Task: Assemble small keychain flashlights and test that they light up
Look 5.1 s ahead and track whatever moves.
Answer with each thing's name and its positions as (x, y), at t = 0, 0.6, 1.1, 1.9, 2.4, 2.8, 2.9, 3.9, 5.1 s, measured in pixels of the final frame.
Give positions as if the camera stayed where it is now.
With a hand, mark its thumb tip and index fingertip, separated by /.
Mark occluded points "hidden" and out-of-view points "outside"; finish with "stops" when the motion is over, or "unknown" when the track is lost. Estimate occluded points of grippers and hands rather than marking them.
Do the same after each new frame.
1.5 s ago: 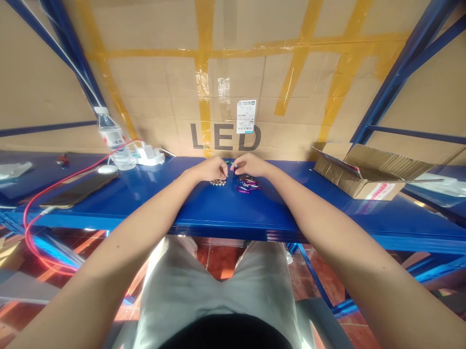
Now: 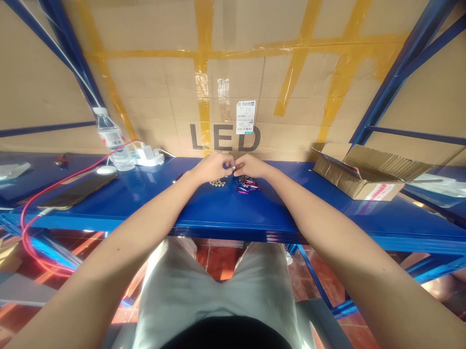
purple flashlight body: (234, 170) (233, 170) (231, 170) (231, 170) (231, 170) (233, 168) (234, 168) (230, 167) (232, 156)
small button batteries: hidden hidden hidden (224, 174) (223, 177) (231, 164) (232, 164) hidden hidden
left hand: (231, 169)/(234, 169) (228, 169)/(232, 168) (223, 177)/(223, 177) (221, 177)/(228, 176) (222, 179)/(225, 179) (230, 167)/(231, 163) (231, 167)/(234, 163) (233, 163)/(231, 163) (232, 160)/(232, 159)
right hand: (235, 176)/(230, 174) (235, 175)/(230, 174) (235, 176)/(228, 174) (235, 175)/(229, 174) (235, 176)/(229, 174) (234, 175)/(233, 175) (233, 176)/(235, 175) (230, 169)/(226, 159) (238, 156)/(238, 154)

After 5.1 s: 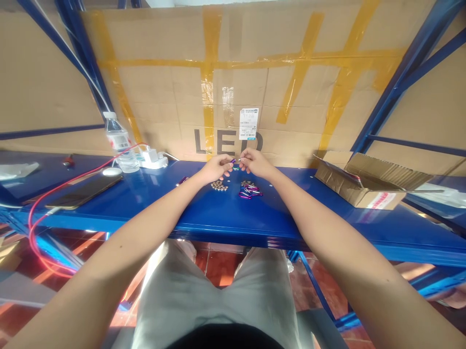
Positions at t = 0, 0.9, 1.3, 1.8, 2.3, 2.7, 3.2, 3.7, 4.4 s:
right hand: (240, 161)/(241, 159) (239, 162)/(238, 161) (243, 162)/(241, 169) (239, 166)/(242, 172) (238, 169)/(240, 172) (238, 167)/(242, 167) (239, 167)/(241, 170) (240, 165)/(244, 168) (238, 165)/(243, 161)

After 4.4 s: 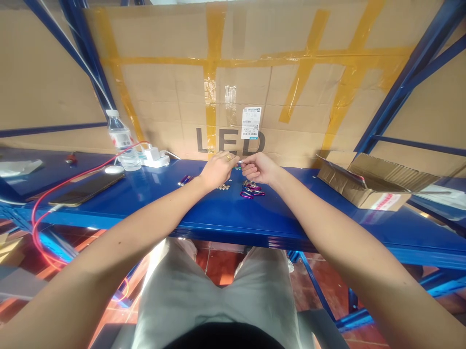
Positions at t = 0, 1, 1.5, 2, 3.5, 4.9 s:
purple flashlight end piece with keychain clip: hidden (251, 183) (248, 169) (244, 164) (244, 167) (241, 167)
left hand: (232, 162)/(238, 164) (234, 168)/(231, 173) (235, 167)/(232, 173) (235, 163)/(233, 170) (242, 169)/(239, 168) (232, 166)/(232, 164)
right hand: (240, 164)/(246, 160) (256, 188)/(257, 187) (248, 171)/(250, 171) (241, 161)/(245, 161) (242, 164)/(244, 164) (240, 170)/(244, 173)

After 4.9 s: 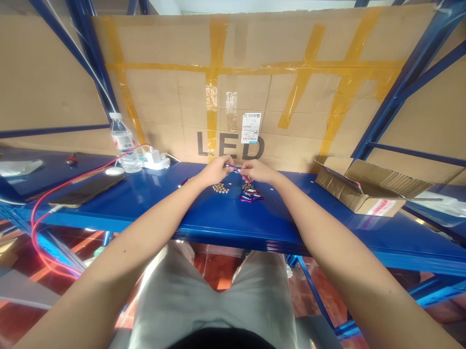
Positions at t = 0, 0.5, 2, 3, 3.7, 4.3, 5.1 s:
left hand: (232, 169)/(232, 168) (221, 142)/(238, 153) (217, 141)/(240, 159) (216, 142)/(238, 158) (215, 142)/(239, 158) (215, 142)/(239, 158) (236, 167)/(235, 166)
right hand: (239, 174)/(244, 177) (236, 173)/(237, 175) (227, 174)/(221, 178) (227, 174)/(220, 177) (230, 171)/(223, 175) (229, 172)/(225, 176) (232, 170)/(235, 170)

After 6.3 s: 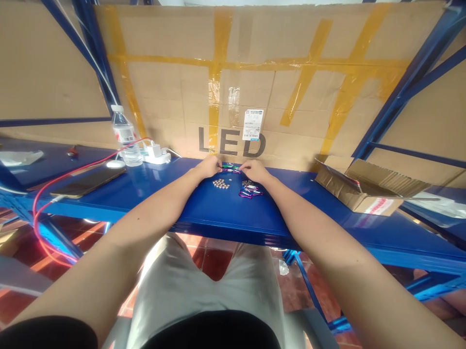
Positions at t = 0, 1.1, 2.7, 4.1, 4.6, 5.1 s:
second purple flashlight body: hidden hidden hidden (202, 156) (225, 168) (234, 168)
left hand: (222, 172)/(222, 171) (226, 167)/(229, 160) (206, 181)/(203, 177) (214, 150)/(211, 149) (234, 160)/(232, 163) (238, 160)/(238, 155)
right hand: (243, 170)/(238, 172) (243, 158)/(241, 170) (246, 161)/(244, 172) (250, 158)/(249, 172) (241, 167)/(240, 173) (230, 170)/(236, 173)

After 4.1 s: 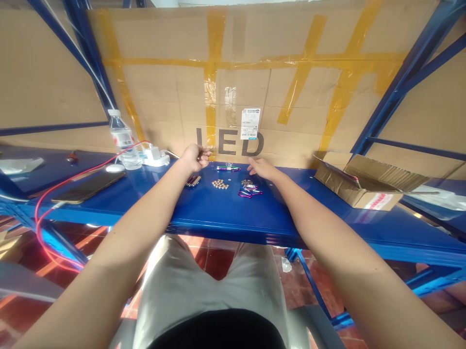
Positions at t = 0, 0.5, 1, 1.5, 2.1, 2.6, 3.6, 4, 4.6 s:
second purple flashlight body: (199, 157) (223, 169) (233, 168) (238, 169) (237, 171) (234, 173) (234, 172) (233, 173) (237, 171)
small button batteries: hidden hidden hidden hidden hidden hidden (218, 175) (217, 178) (235, 169)
left hand: (212, 151)/(209, 150) (232, 160)/(230, 163) (236, 159)/(236, 155) (220, 180)/(223, 179) (215, 180)/(216, 178) (214, 180)/(215, 179) (216, 178)/(220, 177) (215, 179)/(217, 179) (233, 169)/(237, 169)
right hand: (248, 157)/(248, 171) (239, 167)/(239, 173) (229, 170)/(234, 173) (235, 176)/(245, 173) (234, 178)/(244, 175) (232, 180)/(242, 174) (233, 180)/(238, 177) (235, 180)/(234, 178) (238, 176)/(239, 176)

